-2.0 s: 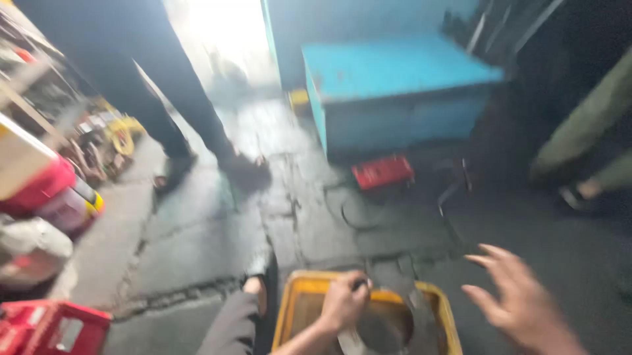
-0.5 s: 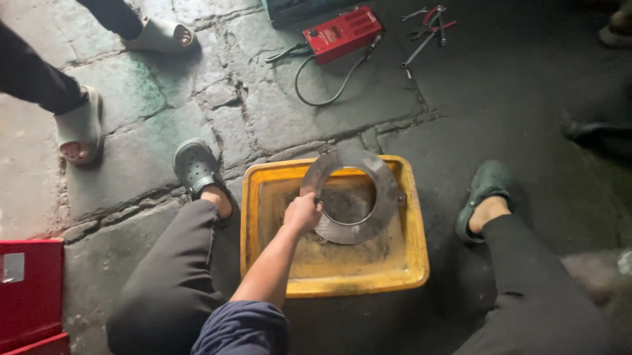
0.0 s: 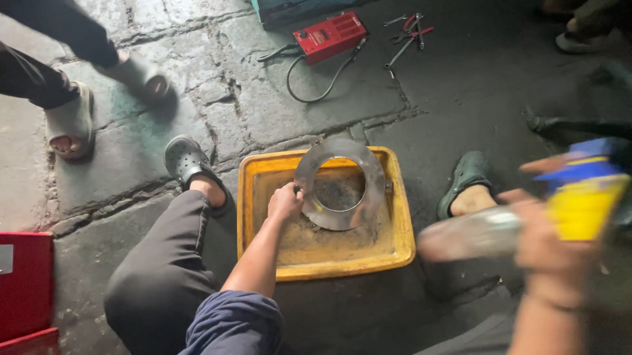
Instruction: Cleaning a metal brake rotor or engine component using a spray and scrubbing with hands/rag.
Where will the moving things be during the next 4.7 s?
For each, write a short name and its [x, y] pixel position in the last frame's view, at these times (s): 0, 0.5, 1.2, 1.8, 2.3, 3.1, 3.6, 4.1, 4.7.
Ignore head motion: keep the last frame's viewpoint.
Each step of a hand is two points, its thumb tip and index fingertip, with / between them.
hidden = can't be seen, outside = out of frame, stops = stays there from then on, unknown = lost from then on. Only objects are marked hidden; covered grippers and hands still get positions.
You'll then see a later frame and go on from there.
clear spray bottle with yellow and blue trigger head: [523, 225] [379, 285] [354, 293] [355, 293] [351, 292] [353, 293] [355, 294] [354, 281] [351, 279]
small dark scrubbing pad: [297, 189] [297, 190] [290, 193] [290, 194] [287, 194] [284, 195] [298, 195] [317, 197] [320, 195]
left hand: [302, 190]/[298, 190] [301, 192]/[297, 192] [294, 193]/[290, 196] [294, 196]/[290, 197] [293, 196]/[289, 197] [293, 194]/[294, 196] [301, 192]/[303, 193] [317, 183]/[329, 187] [314, 173]/[331, 186]
right hand: [508, 211]/[526, 192] [367, 252]/[368, 237] [339, 267]/[338, 257] [336, 266]/[337, 259] [333, 268]/[336, 262] [336, 265]/[339, 261] [327, 265]/[339, 265] [327, 250]/[340, 250] [328, 248]/[340, 251]

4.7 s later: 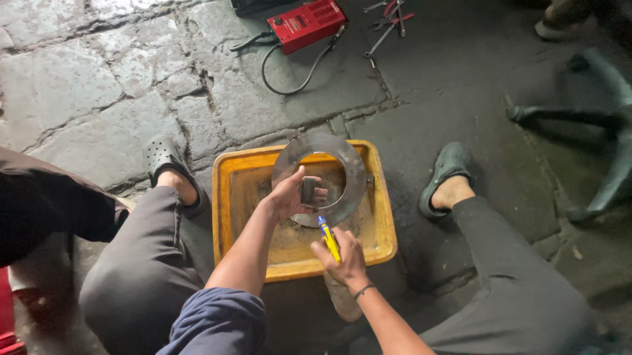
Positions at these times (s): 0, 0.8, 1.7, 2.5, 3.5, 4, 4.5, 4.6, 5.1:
clear spray bottle with yellow and blue trigger head: [340, 274] [336, 280] [366, 258] [357, 257] [353, 224] [355, 230] [367, 232] stops
small dark scrubbing pad: [308, 190] [306, 195] [310, 187] [310, 184] [314, 168] [330, 159] [349, 176] stops
left hand: [302, 168]/[319, 181] [303, 171]/[321, 185] [309, 172]/[323, 175] [310, 169]/[324, 172] [311, 151]/[325, 154] [337, 141]/[347, 147] [360, 161]/[365, 168] stops
right hand: [316, 245]/[329, 247] [314, 247]/[326, 248] [335, 224]/[340, 228] [324, 224]/[336, 226] [333, 212]/[344, 205] [334, 221]/[345, 202] [347, 223]/[358, 214] stops

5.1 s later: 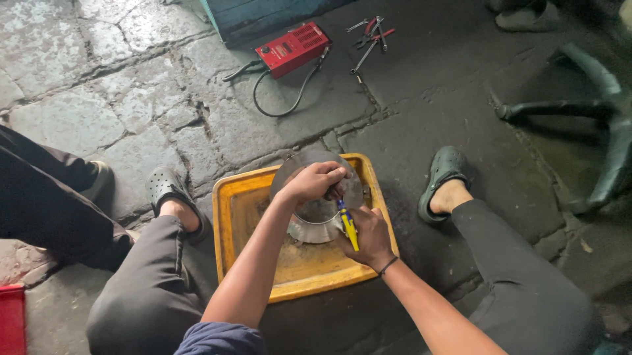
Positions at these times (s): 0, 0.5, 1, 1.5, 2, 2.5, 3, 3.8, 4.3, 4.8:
clear spray bottle with yellow and blue trigger head: [354, 240] [353, 239] [354, 239] [354, 238] [351, 239] [352, 238] [375, 211] [349, 236] [356, 251] [346, 262]
small dark scrubbing pad: [334, 186] [334, 188] [328, 184] [327, 184] [326, 183] [326, 184] [318, 179] [316, 161] [320, 168] [317, 175]
left hand: [343, 170]/[349, 179] [344, 171]/[350, 178] [337, 168]/[344, 176] [335, 168]/[343, 176] [335, 168]/[342, 176] [334, 167]/[342, 175] [325, 164]/[331, 167] [318, 140]/[329, 139] [324, 148]/[335, 148] [322, 159]/[337, 158]
right hand: [332, 232]/[341, 220] [332, 232]/[342, 223] [334, 230]/[340, 215] [330, 231]/[340, 218] [328, 233]/[336, 218] [327, 232]/[338, 216] [372, 183]/[368, 183] [327, 216]/[340, 213] [328, 226]/[341, 226] [319, 241]/[328, 227]

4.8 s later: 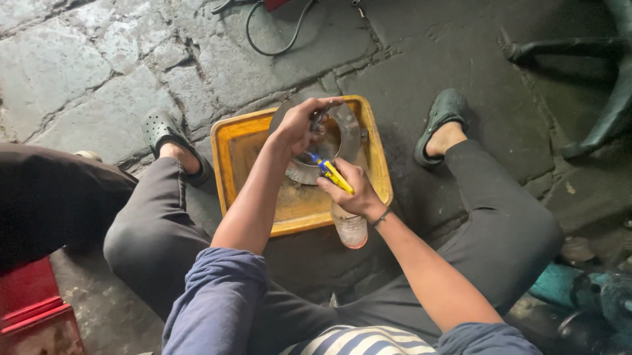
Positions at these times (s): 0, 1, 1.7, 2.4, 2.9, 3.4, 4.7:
clear spray bottle with yellow and blue trigger head: [345, 203] [331, 223] [331, 221] [335, 217] [351, 206] [364, 219] [363, 223]
small dark scrubbing pad: [318, 119] [299, 153] [286, 155] [282, 153] [281, 153] [282, 151] [277, 151]
left hand: [323, 102]/[339, 102] [304, 146]/[298, 157] [289, 146]/[289, 153] [283, 148]/[283, 154] [282, 158]/[284, 151] [284, 157]/[285, 152] [281, 155]/[281, 149]
right hand: [319, 182]/[328, 170] [300, 202]/[318, 200] [302, 195]/[318, 190] [308, 189]/[323, 188] [338, 165]/[349, 167] [356, 175]/[364, 180] [349, 185]/[361, 190]

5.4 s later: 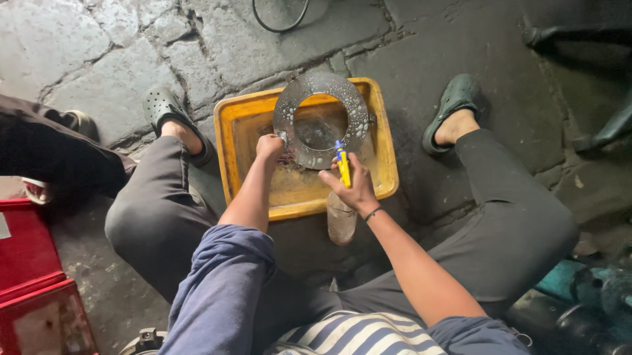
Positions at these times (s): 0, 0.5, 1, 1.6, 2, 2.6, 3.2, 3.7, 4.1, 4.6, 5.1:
clear spray bottle with yellow and blue trigger head: [343, 197] [336, 216] [343, 223] [351, 220] [346, 225] [364, 206] [358, 200] [338, 203] [332, 210] [336, 227] [357, 220]
small dark scrubbing pad: [280, 139] [282, 136] [293, 141] [298, 140] [282, 133] [278, 133] [278, 137] [278, 138] [275, 137] stops
left hand: [282, 140]/[288, 140] [283, 141]/[286, 140] [293, 146]/[295, 142] [296, 135]/[296, 143] [284, 135]/[291, 136] [279, 136]/[285, 138] [276, 141]/[282, 142] [280, 138]/[277, 142] [271, 140]/[273, 142] [281, 140]/[283, 140] [276, 136]/[278, 139]
right hand: [326, 171]/[338, 171] [310, 191]/[324, 189] [314, 192]/[326, 192] [323, 190]/[336, 189] [313, 201]/[327, 194] [360, 166]/[369, 173] [352, 160]/[357, 165] [322, 171]/[331, 173] [310, 185]/[323, 183] [307, 196]/[320, 198] [333, 197]/[344, 194]

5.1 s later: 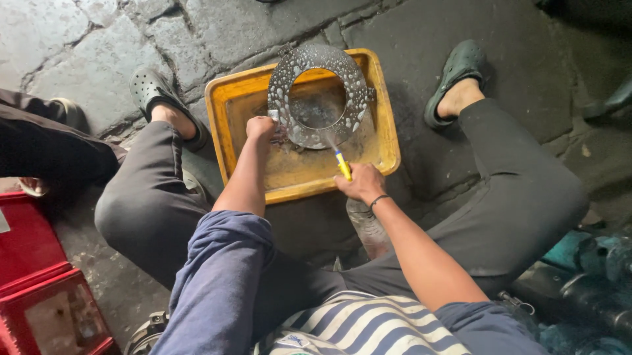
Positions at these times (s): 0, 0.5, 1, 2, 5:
clear spray bottle with yellow and blue trigger head: [357, 204] [341, 216] [367, 195] [338, 183] [571, 83]
right hand: [332, 181]/[344, 177] [314, 197]/[326, 190] [355, 153]/[367, 159] [319, 157]/[330, 159] unknown

